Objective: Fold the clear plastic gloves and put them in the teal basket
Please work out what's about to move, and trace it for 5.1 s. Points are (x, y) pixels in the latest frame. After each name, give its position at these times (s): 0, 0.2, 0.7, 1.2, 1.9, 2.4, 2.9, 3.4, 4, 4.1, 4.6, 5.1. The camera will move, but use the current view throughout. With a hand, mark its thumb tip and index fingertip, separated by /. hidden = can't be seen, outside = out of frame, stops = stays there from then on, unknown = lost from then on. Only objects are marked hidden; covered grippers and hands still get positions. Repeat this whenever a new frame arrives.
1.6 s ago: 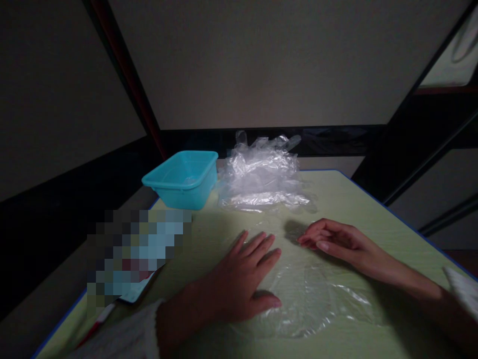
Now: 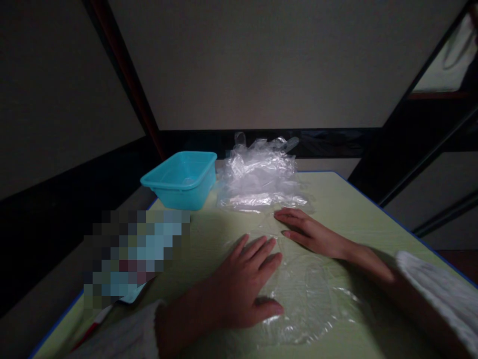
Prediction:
clear plastic glove: (291, 278) (290, 277) (289, 276) (288, 280) (287, 285) (286, 282) (286, 281) (281, 269) (280, 267) (280, 268) (282, 267) (280, 257)
left hand: (282, 316)/(283, 260) (284, 314)/(283, 256) (260, 256)/(265, 242) (242, 243)/(249, 233) (245, 254)/(257, 246) (272, 284)/(274, 244) (277, 300)/(273, 249) (261, 271)/(258, 235) (253, 254)/(243, 228) (260, 260)/(251, 232) (264, 265)/(258, 237) (260, 257)/(253, 229)
right hand: (283, 233)/(271, 220) (285, 231)/(271, 218) (286, 224)/(286, 224) (292, 225)/(290, 212) (300, 253)/(282, 221) (296, 288)/(272, 237) (297, 293)/(274, 238) (297, 280)/(277, 230) (296, 283)/(274, 229) (298, 287)/(275, 229) (298, 291)/(276, 232) unknown

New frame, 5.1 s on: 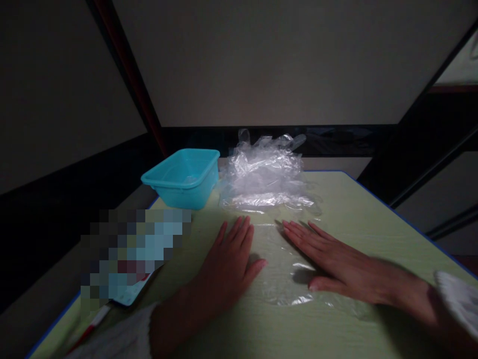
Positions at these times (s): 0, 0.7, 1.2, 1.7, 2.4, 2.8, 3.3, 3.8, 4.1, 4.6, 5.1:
clear plastic glove: (284, 261) (283, 264) (282, 264) (279, 263) (280, 264) (279, 264) (285, 265) (292, 271) (291, 277) (287, 287) (289, 292)
left hand: (263, 261)/(256, 230) (278, 281)/(273, 242) (289, 287)/(280, 245) (271, 268)/(266, 237) (262, 264)/(251, 233) (262, 264)/(252, 231) (270, 276)/(279, 258) (269, 288)/(275, 282) (274, 301)/(274, 299) (303, 356)/(300, 356) outside

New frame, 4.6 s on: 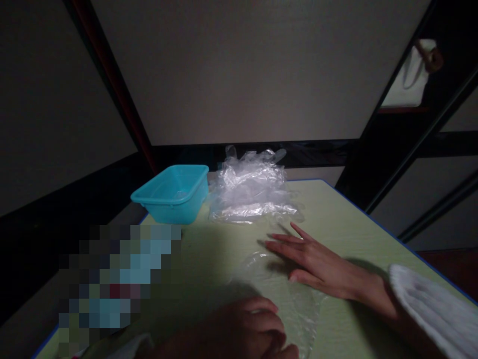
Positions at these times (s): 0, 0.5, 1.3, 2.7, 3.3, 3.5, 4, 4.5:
clear plastic glove: (273, 292) (274, 296) (271, 303) (268, 298) stops
left hand: (289, 357)/(287, 358) outside (246, 269)/(258, 260) (247, 266)/(256, 239) (247, 264)/(253, 235) (248, 267)/(255, 240) (250, 272)/(254, 242) (264, 317)/(270, 265)
right hand: (286, 289)/(262, 245) (279, 309)/(251, 266) (282, 262)/(263, 242) (280, 256)/(265, 239) (272, 267)/(257, 240) (274, 262)/(260, 236) (280, 253)/(265, 233) (282, 251)/(268, 233)

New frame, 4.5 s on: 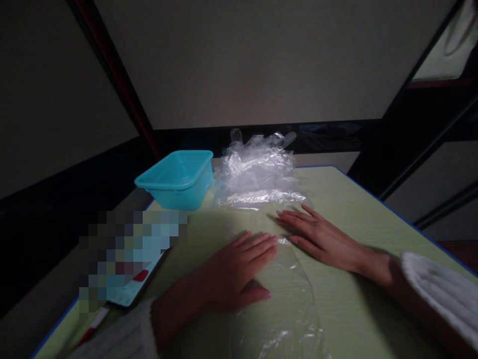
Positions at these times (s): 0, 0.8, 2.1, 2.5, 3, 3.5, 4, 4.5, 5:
clear plastic glove: (274, 283) (276, 285) (275, 288) (269, 295) (269, 299) (267, 298) (269, 287) (271, 272) (268, 249)
left hand: (271, 300)/(278, 252) (278, 319)/(286, 261) (269, 278)/(276, 235) (258, 255)/(269, 243) (260, 260)/(270, 253) (262, 261)/(270, 261) (264, 250)/(276, 280) (266, 268)/(255, 266) (256, 230)/(245, 237)
right hand: (290, 238)/(276, 220) (294, 228)/(280, 212) (304, 320)/(278, 268) outside outside outside (298, 312)/(306, 310) (298, 263)/(295, 277) (291, 250)/(298, 254)

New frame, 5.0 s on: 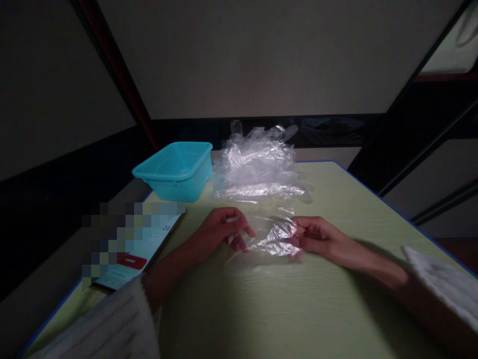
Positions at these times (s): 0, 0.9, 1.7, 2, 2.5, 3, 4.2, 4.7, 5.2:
clear plastic glove: (265, 239) (264, 224) (264, 231) (264, 232) (265, 237) (265, 238) (264, 231) (262, 232) (260, 233)
left hand: (254, 221)/(243, 228) (248, 231)/(228, 190) (241, 260)/(241, 196) (240, 259)/(244, 199) (234, 266)/(256, 213) (243, 260)/(252, 211) (231, 220)/(229, 192) (250, 240)/(259, 221) (251, 251)/(260, 226)
right hand: (288, 241)/(295, 245) (280, 218)/(287, 223) (283, 241)/(286, 220) (287, 244)/(284, 208) (285, 236)/(282, 211) (285, 236)/(281, 212) (283, 230)/(271, 217) (278, 244)/(262, 223) (277, 258)/(261, 227)

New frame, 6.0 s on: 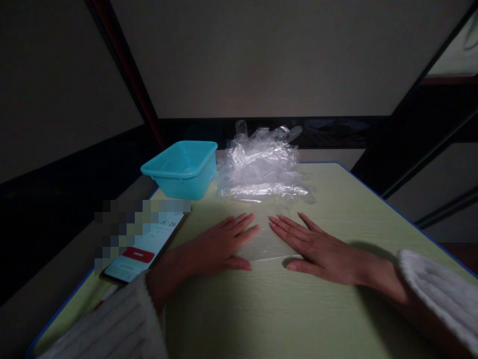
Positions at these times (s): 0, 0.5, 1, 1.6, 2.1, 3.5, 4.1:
left hand: (252, 271)/(259, 229) (276, 305)/(281, 247) (276, 305)/(285, 253) (279, 304)/(285, 248) unknown
right hand: (286, 267)/(269, 225) (295, 255)/(279, 215) (295, 253)/(279, 216) (302, 236)/(284, 211) (303, 232)/(286, 210) (307, 270)/(282, 221) (311, 270)/(302, 270)

